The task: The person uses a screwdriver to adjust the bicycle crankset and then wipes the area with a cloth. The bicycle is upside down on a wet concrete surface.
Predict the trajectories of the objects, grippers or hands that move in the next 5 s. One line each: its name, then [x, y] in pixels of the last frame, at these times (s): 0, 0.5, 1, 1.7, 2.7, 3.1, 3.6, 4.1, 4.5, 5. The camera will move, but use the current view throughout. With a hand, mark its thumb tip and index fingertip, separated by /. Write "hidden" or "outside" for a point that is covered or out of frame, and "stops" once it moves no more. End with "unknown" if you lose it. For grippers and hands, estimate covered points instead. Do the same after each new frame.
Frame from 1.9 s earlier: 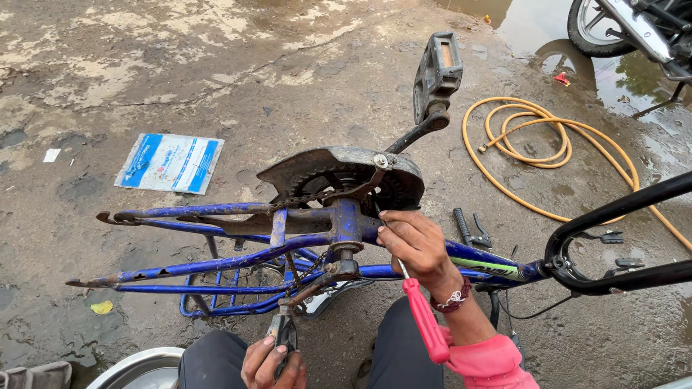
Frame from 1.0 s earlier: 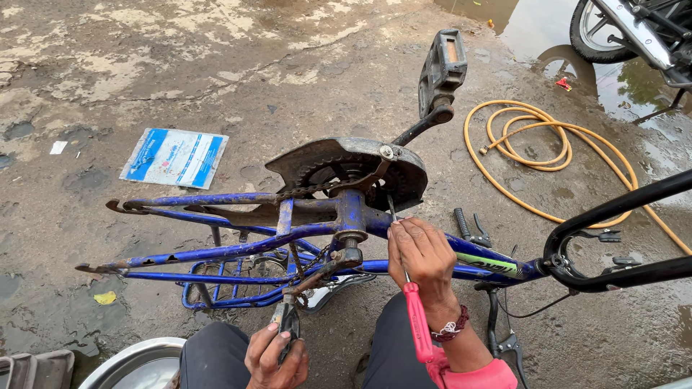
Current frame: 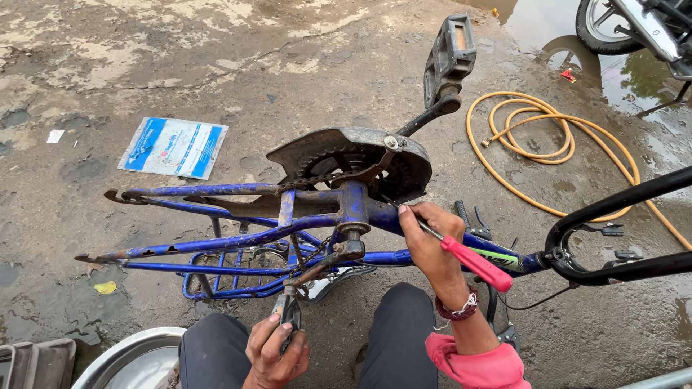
red-handled screwdriver: [452, 246] [423, 266] [424, 271] [425, 283] [461, 266] [450, 272] [463, 248] [465, 250] [496, 294] [520, 229]
bicycle pedal and crank: [288, 319] [286, 314] [286, 315] [286, 316] [323, 318] [317, 315] [321, 314] [321, 315] [218, 307] [191, 302]
left hand: [303, 336]/[301, 336] [303, 335]/[301, 334] [305, 336]/[302, 335] [303, 335]/[301, 335] [341, 346]/[345, 347] [337, 342]/[339, 345] [339, 346]/[339, 348] [339, 345]/[337, 349] [240, 334]/[241, 331] [221, 328]/[203, 329]
right hand: [405, 210]/[406, 212] [397, 213]/[400, 216] [394, 217]/[398, 217] [399, 224]/[400, 218] [426, 210]/[408, 203] [407, 222]/[405, 203] [399, 211]/[401, 202] [400, 213]/[404, 205] [433, 247]/[438, 235] [448, 219]/[466, 213]

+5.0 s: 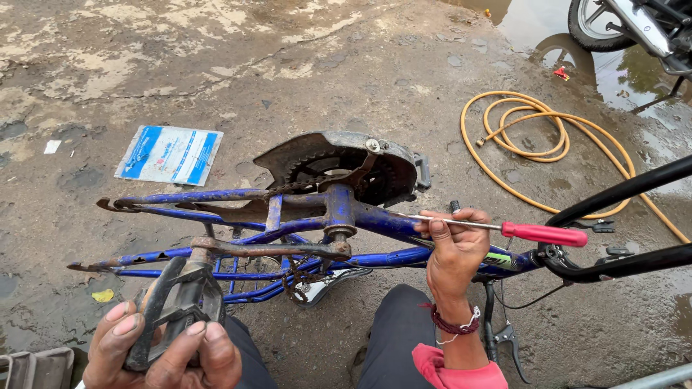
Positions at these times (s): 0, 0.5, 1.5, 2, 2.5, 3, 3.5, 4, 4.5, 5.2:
red-handled screwdriver: [508, 229] [378, 261] [332, 274] [360, 271] [378, 313] [401, 330] [469, 307] [440, 271] [383, 316] [390, 326]
bicycle pedal and crank: [180, 308] [186, 309] [196, 311] [247, 297] [241, 297] [235, 298] [215, 300] [212, 302] [213, 304] [206, 301]
left hand: [210, 334]/[191, 335] [216, 331]/[208, 330] [244, 337]/[235, 341] [286, 331]/[290, 341] [282, 336]/[284, 336] [277, 342]/[276, 337] [262, 330]/[258, 335] [263, 335]/[256, 342] [262, 334]/[255, 340] [253, 330]/[246, 338]
right hand: [437, 221]/[455, 215] [386, 218]/[397, 215] [364, 205]/[372, 204] [363, 200]/[374, 199] [383, 206]/[395, 207] [398, 206]/[411, 209] [435, 205]/[450, 208] [420, 208]/[431, 210] [394, 224]/[400, 233] [406, 233]/[412, 240]

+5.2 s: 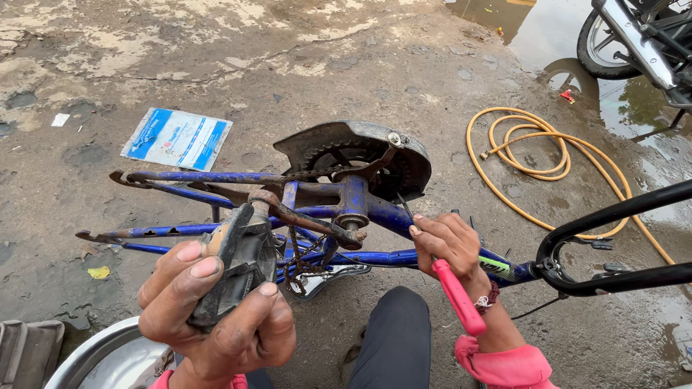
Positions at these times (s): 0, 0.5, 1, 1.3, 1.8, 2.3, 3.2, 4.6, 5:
red-handled screwdriver: [442, 269] [506, 257] [470, 256] [493, 294] [414, 315] [313, 352] hidden hidden hidden
dark cloth rag: hidden hidden hidden hidden [367, 344] [367, 344] [412, 291] [400, 208] [403, 201]
bicycle pedal and crank: [236, 261] [240, 278] [239, 265] [231, 264] [243, 257] [241, 252] [223, 263] [203, 284] [227, 292]
left hand: [278, 294]/[271, 300] [283, 307]/[276, 309] [279, 298]/[270, 302] [276, 301]/[267, 300] [283, 286]/[274, 290] [281, 276]/[266, 282] [250, 290]/[223, 298] [237, 294]/[200, 304] [248, 303]/[233, 307]
right hand: [415, 226]/[422, 232] [434, 215]/[447, 216] [418, 218]/[425, 222] [441, 206]/[446, 214] [378, 307]/[383, 306] [345, 322]/[354, 318] [436, 285]/[436, 271] [420, 188]/[416, 181] [423, 195]/[423, 188]

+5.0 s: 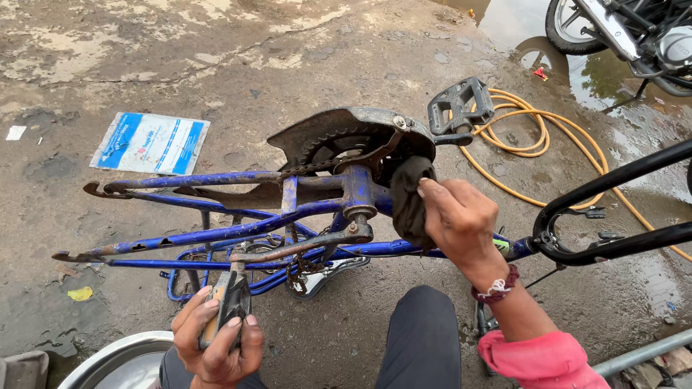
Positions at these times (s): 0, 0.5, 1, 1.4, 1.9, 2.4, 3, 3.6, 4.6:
dark cloth rag: [411, 201] [402, 217] [410, 200] [412, 219] [395, 216] [410, 224] [431, 227] [440, 251] [401, 283]
bicycle pedal and crank: [228, 307] [232, 305] [259, 311] [270, 312] [275, 322] [297, 313] [316, 312] [221, 286] [229, 299]
rusty bicycle chain: [296, 259] [296, 259] [296, 259] [296, 259] [296, 259] [296, 259] [296, 259] [296, 259] [289, 242]
left hand: [250, 317]/[236, 323] [251, 319]/[263, 332] [273, 328]/[268, 320] [281, 327]/[276, 322] [285, 332]/[275, 330] [306, 335]/[312, 329] [330, 341]/[338, 333] [234, 311]/[233, 317] [260, 248]/[261, 227]
right hand: [425, 192]/[424, 184] [416, 192]/[413, 189] [413, 173]/[412, 168] [422, 197]/[421, 193] [415, 195]/[407, 188] [410, 179]/[414, 179] [441, 215]/[456, 194] [462, 230]/[469, 225] [412, 270]/[416, 264]

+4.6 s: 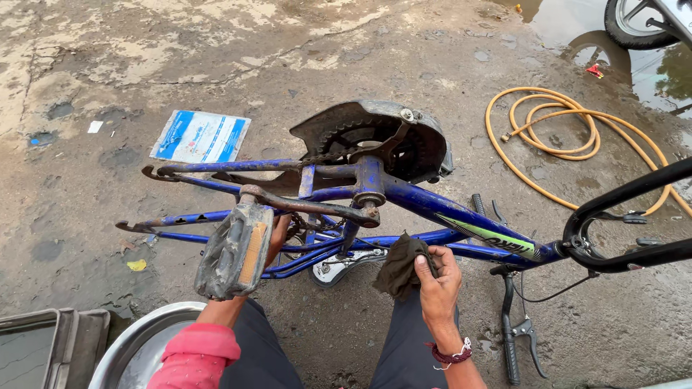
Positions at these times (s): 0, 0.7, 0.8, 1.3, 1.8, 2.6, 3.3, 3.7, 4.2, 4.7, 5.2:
dark cloth rag: [403, 266] [406, 265] [405, 266] [424, 264] [405, 221] [401, 200] [397, 189] [392, 199] [402, 209] [399, 192] [407, 203]
bicycle pedal and crank: [235, 251] [235, 251] [235, 251] [235, 251] [231, 260] [242, 263] [260, 270] [291, 284] [300, 287] [315, 289] [317, 285]
rusty bicycle chain: [299, 224] [290, 219] [285, 225] [303, 217] stops
left hand: [275, 229]/[276, 210] [279, 227]/[272, 218] [276, 227]/[267, 222] [317, 326]/[309, 315] [251, 267]/[259, 254] [256, 282]/[265, 270] [271, 287]/[279, 274] [303, 302]/[312, 287] [314, 307]/[321, 295] [329, 311]/[336, 301] [329, 313]/[340, 296]
right hand: [419, 257]/[424, 252] [422, 256]/[427, 250] [422, 255]/[427, 249] [442, 239]/[442, 230] [412, 189]/[424, 181] [406, 168]/[409, 164] [406, 162]/[413, 167] [398, 156]/[405, 151] [412, 167]/[418, 168] [405, 153]/[409, 149] [436, 166]/[442, 164]

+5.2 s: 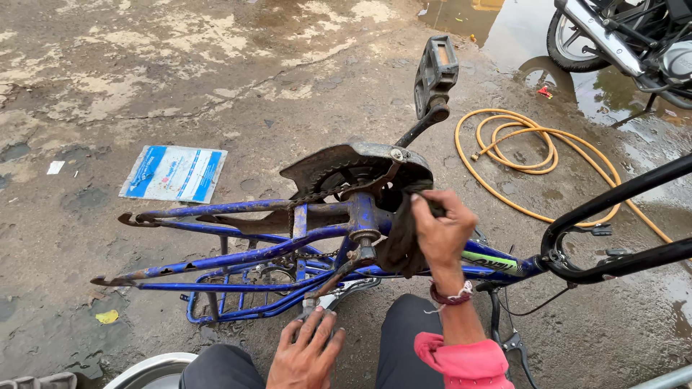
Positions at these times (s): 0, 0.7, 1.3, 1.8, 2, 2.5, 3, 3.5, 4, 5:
dark cloth rag: [402, 236] [415, 246] [407, 229] [398, 255] [407, 254] [427, 242] [395, 243] [412, 251] [394, 233] [440, 245]
bicycle pedal and crank: [311, 324] [298, 334] [320, 336] [323, 341] [325, 344] [407, 329] [389, 337] [416, 328] [432, 322] [512, 312]
left hand: [326, 353]/[337, 335] [315, 363]/[330, 345] [329, 352]/[344, 342] [329, 362]/[343, 349] [334, 359]/[345, 347] [419, 351]/[430, 334] [402, 358]/[411, 342] [433, 355]/[439, 336] [445, 345]/[453, 329] [525, 351]/[551, 322]
right hand: [429, 197]/[434, 196] [426, 220]/[443, 216] [408, 209]/[416, 202] [399, 215]/[403, 213] [426, 217]/[429, 219] [434, 216]/[439, 208] [392, 191]/[397, 194] [414, 210]/[422, 203] [392, 186]/[400, 191] [450, 238]/[459, 223]

